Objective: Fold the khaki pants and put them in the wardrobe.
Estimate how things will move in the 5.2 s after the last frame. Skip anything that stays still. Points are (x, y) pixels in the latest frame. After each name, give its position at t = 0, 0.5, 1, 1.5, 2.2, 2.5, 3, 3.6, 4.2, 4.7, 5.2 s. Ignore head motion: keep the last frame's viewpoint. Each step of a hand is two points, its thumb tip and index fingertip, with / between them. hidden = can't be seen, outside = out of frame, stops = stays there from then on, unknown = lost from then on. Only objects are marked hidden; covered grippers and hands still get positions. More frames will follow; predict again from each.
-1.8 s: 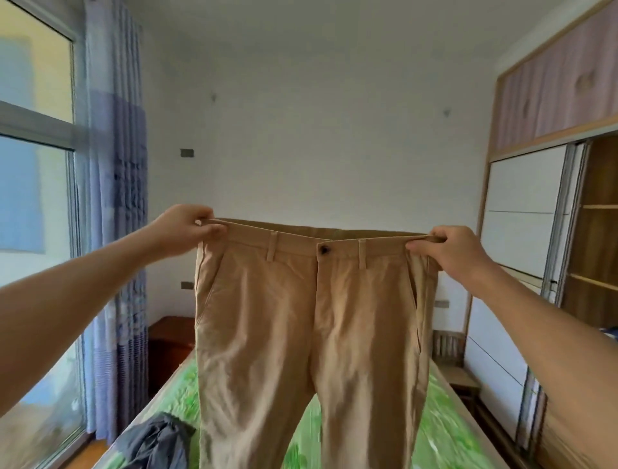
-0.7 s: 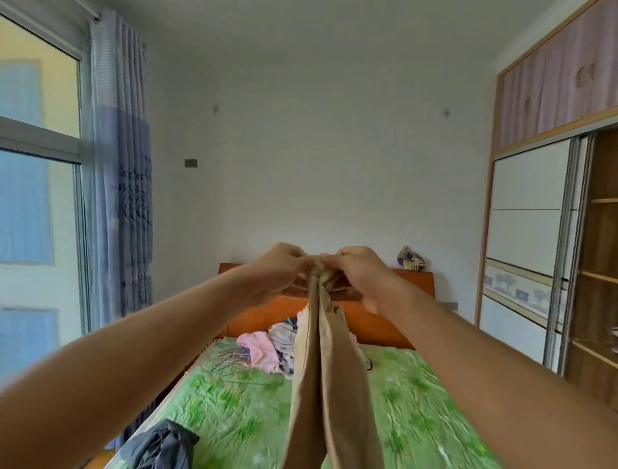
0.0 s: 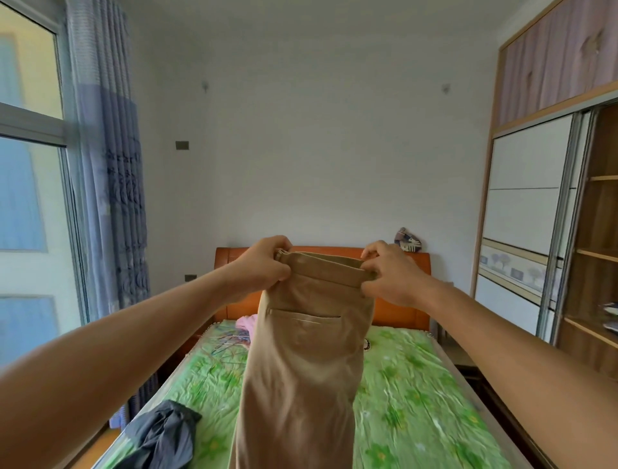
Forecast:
khaki pants: (304, 367) (277, 375) (282, 376) (323, 364) (328, 374) (300, 378) (283, 376) (283, 376) (314, 361) (317, 343) (273, 354)
left hand: (279, 274)/(291, 264) (255, 279)/(270, 269) (254, 281)/(271, 268) (268, 257)/(283, 242) (277, 285)/(281, 277) (267, 285)/(271, 279) (254, 284)/(254, 280) (261, 283)/(262, 280) (257, 264)/(255, 276) (266, 244)/(277, 213) (293, 259)/(299, 217)
right hand: (360, 286)/(357, 280) (333, 288)/(344, 309) (336, 291)/(364, 304) (348, 262)/(372, 273) (353, 292)/(352, 288) (355, 323)/(346, 324) (336, 321)/(330, 324) (337, 347)/(339, 342) (336, 267)/(344, 280) (349, 229)/(362, 194) (305, 256)/(319, 216)

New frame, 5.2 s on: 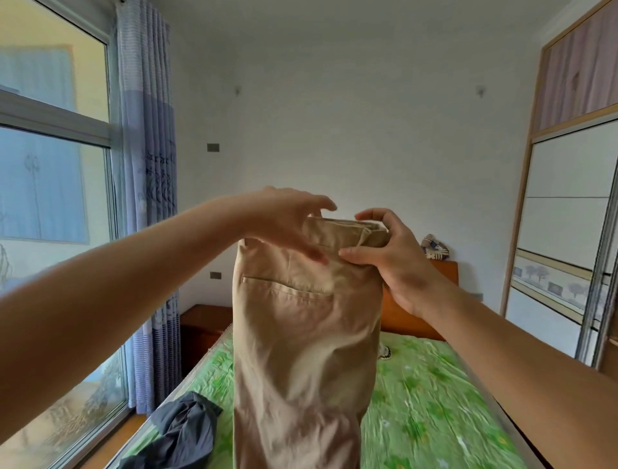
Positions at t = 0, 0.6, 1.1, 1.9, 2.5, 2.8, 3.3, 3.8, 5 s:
khaki pants: (304, 353) (306, 343) (286, 334) (297, 341) (313, 337) (306, 341) (321, 349) (361, 333) outside
left hand: (327, 261)/(333, 219) (301, 210)/(292, 202) (290, 196)/(281, 191) (263, 207)/(267, 197) (281, 210)/(284, 199) (310, 220)/(303, 211) (269, 250)/(272, 234) (286, 195)/(304, 205) (294, 437)/(292, 431)
right hand: (339, 258)/(354, 219) (377, 330)/(369, 354) (344, 329)/(327, 353) (359, 312)/(345, 306) (366, 329)/(372, 327) (350, 289)/(343, 276) (351, 248)/(348, 234) (413, 225)/(400, 220) (351, 447)/(360, 429)

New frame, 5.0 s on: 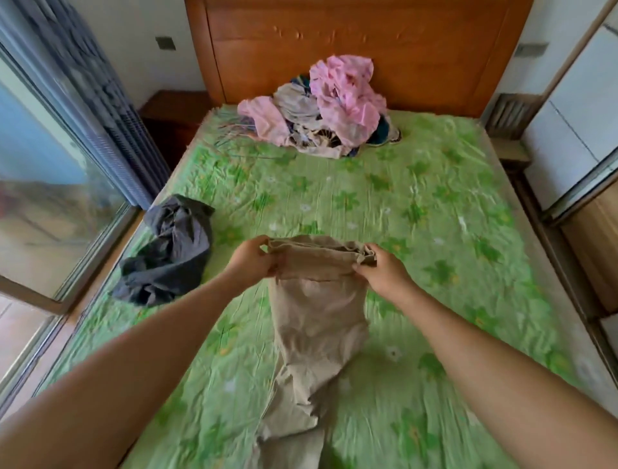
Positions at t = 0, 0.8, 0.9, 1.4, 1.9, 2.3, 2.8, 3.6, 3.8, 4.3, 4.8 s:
khaki pants: (314, 343) (310, 347) (310, 347) (301, 374) (296, 416) (298, 427) (295, 427) (309, 344) (308, 345) (312, 396) (315, 408)
left hand: (279, 260)/(276, 251) (269, 411)/(263, 389) (264, 433)/(258, 411) outside/(256, 464) outside outside outside (270, 415)/(273, 408) (268, 401)/(271, 400) outside (282, 448)/(282, 450)
right hand: (351, 265)/(363, 242) (335, 416)/(344, 407) (326, 442)/(335, 437) outside outside outside outside (322, 426)/(328, 434) (314, 406)/(323, 415) outside (331, 464)/(331, 464)

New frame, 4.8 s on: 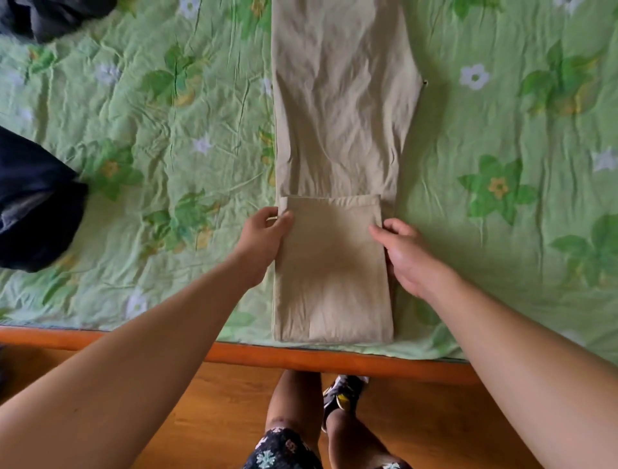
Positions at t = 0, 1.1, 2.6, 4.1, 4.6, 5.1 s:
khaki pants: (338, 169) (337, 108) (334, 150) (338, 134) stops
left hand: (290, 214)/(291, 218) (289, 219)/(294, 220) (296, 62)/(286, 33) (330, 150)/(325, 112) stops
right hand: (366, 229)/(365, 230) (376, 220)/(375, 217) (338, 65)/(346, 19) (408, 143)/(411, 149) (422, 126)/(430, 115) (373, 167)/(386, 119)

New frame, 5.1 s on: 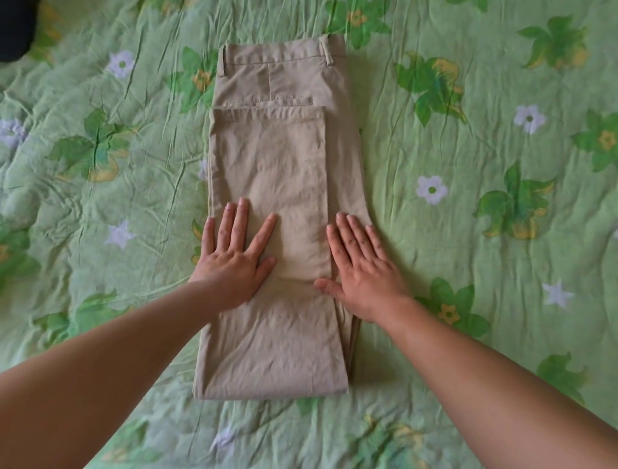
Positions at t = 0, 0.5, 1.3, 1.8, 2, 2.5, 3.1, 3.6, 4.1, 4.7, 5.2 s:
khaki pants: (287, 227) (286, 231) (285, 193) (281, 209) (286, 216) (284, 221) (268, 149) (276, 158) (277, 247) (271, 220) (275, 228)
left hand: (273, 253)/(268, 212) (220, 128)/(201, 113) (228, 103)/(217, 80) (250, 219)/(242, 178) (252, 286)/(242, 243) (198, 323)/(226, 308) (188, 184)/(190, 195) (207, 198)/(210, 205) (197, 291)/(208, 286) (226, 247)/(205, 200) (252, 179)/(241, 132)
right hand: (318, 278)/(337, 224) (304, 126)/(329, 123) (305, 96)/(315, 91) (288, 232)/(301, 192) (285, 297)/(302, 248) (335, 330)/(324, 300) (336, 195)/(335, 186) (333, 213)/(325, 199) (329, 298)/(332, 281) (305, 245)/(318, 195) (273, 179)/(286, 130)

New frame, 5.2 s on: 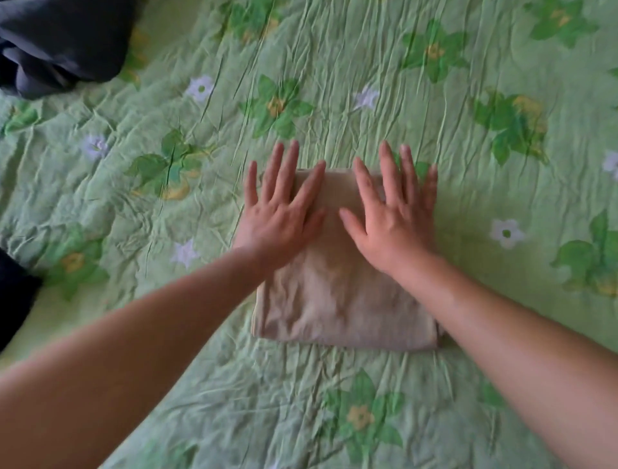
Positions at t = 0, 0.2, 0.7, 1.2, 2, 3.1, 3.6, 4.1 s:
khaki pants: (340, 261) (341, 265) (348, 271) (426, 168) (382, 242) (403, 274) hidden hidden
left hand: (321, 211)/(316, 164) (325, 203)/(322, 167) (300, 208)/(305, 199) (328, 249)/(359, 220) (367, 227)/(357, 192) (335, 275)/(348, 232) unknown
right hand: (343, 212)/(360, 164) (338, 201)/(352, 165) (390, 223)/(391, 207) (481, 266)/(450, 236) (379, 230)/(390, 192) (445, 298)/(441, 262) unknown

